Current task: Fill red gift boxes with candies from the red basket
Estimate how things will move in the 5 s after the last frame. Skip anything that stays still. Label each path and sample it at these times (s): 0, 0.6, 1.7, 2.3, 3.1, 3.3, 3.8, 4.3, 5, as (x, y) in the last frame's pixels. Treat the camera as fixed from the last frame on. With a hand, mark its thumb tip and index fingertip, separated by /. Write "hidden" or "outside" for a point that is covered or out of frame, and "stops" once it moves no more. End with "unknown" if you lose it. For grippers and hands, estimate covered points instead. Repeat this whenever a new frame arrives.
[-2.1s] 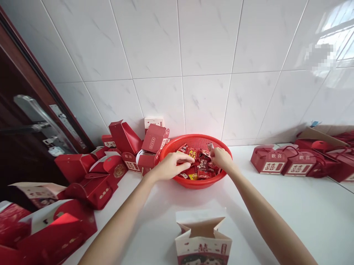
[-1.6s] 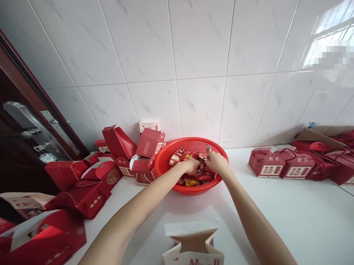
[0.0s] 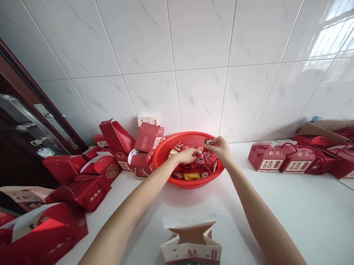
bunch of red and maroon wrapped candies: (209, 144) (209, 145) (207, 147) (204, 144) (206, 142) (207, 141) (207, 141) (206, 141) (201, 144)
left hand: (194, 159)/(201, 158) (187, 183)/(196, 177) (190, 167)/(189, 168) (195, 142)/(197, 142) (196, 149)/(194, 142) (196, 148)/(194, 141) (199, 146)/(198, 146) (197, 146)/(196, 144) (198, 144)/(195, 145)
right hand: (206, 145)/(213, 143) (205, 147)/(206, 147) (204, 149)/(208, 150) (201, 143)/(204, 144) (199, 145)/(203, 141) (200, 144)/(204, 141) (199, 144)/(203, 141) (198, 144)/(201, 141) (192, 150)/(196, 145)

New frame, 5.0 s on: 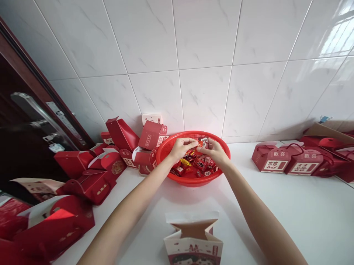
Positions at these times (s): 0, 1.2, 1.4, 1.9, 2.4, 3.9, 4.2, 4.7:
bunch of red and maroon wrapped candies: (204, 143) (207, 143) (207, 142) (206, 144) (209, 143) stops
left hand: (201, 143)/(198, 144) (182, 156)/(180, 154) (183, 152)/(179, 151) (191, 153)/(185, 151) (186, 146)/(183, 145) (184, 152)/(183, 152) (184, 157)/(182, 157) (182, 147)/(182, 147)
right hand: (195, 148)/(199, 144) (200, 148)/(202, 144) (201, 147)/(203, 145) (198, 148)/(201, 144) (200, 144)/(204, 141) stops

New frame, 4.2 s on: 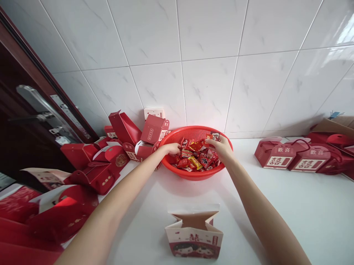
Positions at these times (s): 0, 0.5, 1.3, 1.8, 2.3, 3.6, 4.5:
left hand: (186, 152)/(184, 151) (184, 142)/(183, 142) (187, 147)/(188, 147) (198, 148)/(194, 148) (196, 140)/(194, 141) (188, 166)/(185, 163) (191, 146)/(191, 143)
right hand: (204, 139)/(208, 136) (203, 139)/(208, 136) (202, 141)/(207, 137) (203, 138)/(208, 136) (199, 144)/(203, 140) (202, 145)/(205, 144) (202, 145)/(206, 145)

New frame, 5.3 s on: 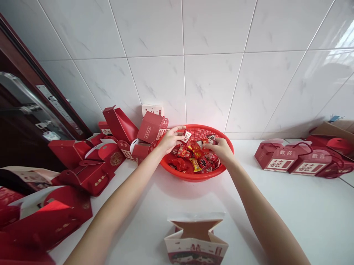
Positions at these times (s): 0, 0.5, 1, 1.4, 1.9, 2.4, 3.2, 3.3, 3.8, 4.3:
white and red cartoon gift box: (196, 242) (196, 242) (196, 242) (196, 242) (196, 242) (193, 252) (195, 246) (194, 247) (194, 241) (195, 244)
bunch of red and maroon wrapped candies: (209, 141) (215, 134) (218, 138) (217, 146) (259, 177) (196, 214) (194, 236) (186, 235) (198, 222) (200, 233)
red and white wrapped candy: (187, 137) (182, 152) (186, 147) (190, 142) (221, 170) (174, 217) hidden hidden hidden hidden
left hand: (185, 138)/(186, 129) (180, 152)/(186, 142) unknown
right hand: (202, 145)/(206, 144) (206, 138)/(208, 136) (207, 147)/(208, 143) (204, 162)/(199, 146) (251, 202)/(250, 190) (199, 239)/(204, 229) (194, 252)/(193, 255) (187, 259)/(192, 263) (190, 227)/(188, 236) (195, 233)/(190, 243)

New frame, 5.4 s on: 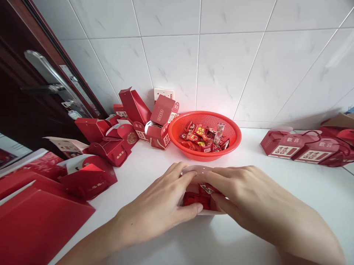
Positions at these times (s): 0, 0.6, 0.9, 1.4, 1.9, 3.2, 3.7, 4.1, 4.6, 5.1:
bunch of red and maroon wrapped candies: (204, 194) (208, 187) stops
small bunch of dark red wrapped candies: hidden hidden hidden hidden hidden hidden hidden hidden (208, 135) (215, 127)
left hand: (200, 201)/(210, 178) (199, 207)/(211, 178) (201, 198)/(207, 182) (204, 185)/(212, 179) (209, 142)/(210, 139) (213, 152)/(220, 151) (212, 152)/(219, 150) (210, 153)/(213, 152) (207, 138)/(201, 136) (216, 130)/(211, 127)
right hand: (213, 193)/(203, 198) (225, 212)/(215, 221) (229, 204)/(223, 208) (234, 202)/(220, 196) (261, 187)/(243, 173) unknown

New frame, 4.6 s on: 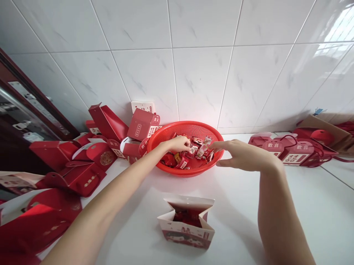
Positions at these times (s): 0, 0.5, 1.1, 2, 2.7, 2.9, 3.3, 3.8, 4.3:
small bunch of dark red wrapped candies: (192, 148) (197, 139) (199, 141) (201, 150) stops
left hand: (191, 151)/(184, 150) (198, 144)/(194, 139) (180, 160)/(192, 160) (191, 158)/(193, 153) (191, 160)/(188, 150) (190, 160)/(189, 148) (186, 153)/(184, 155) (187, 162)/(188, 160) (187, 157)/(191, 154)
right hand: (218, 159)/(208, 150) (195, 142)/(197, 144) (196, 142)/(203, 142) (200, 153)/(197, 153) (201, 154)/(198, 153) (201, 154)/(198, 153) (200, 154)/(197, 152) (200, 154)/(196, 151) (202, 152)/(197, 150)

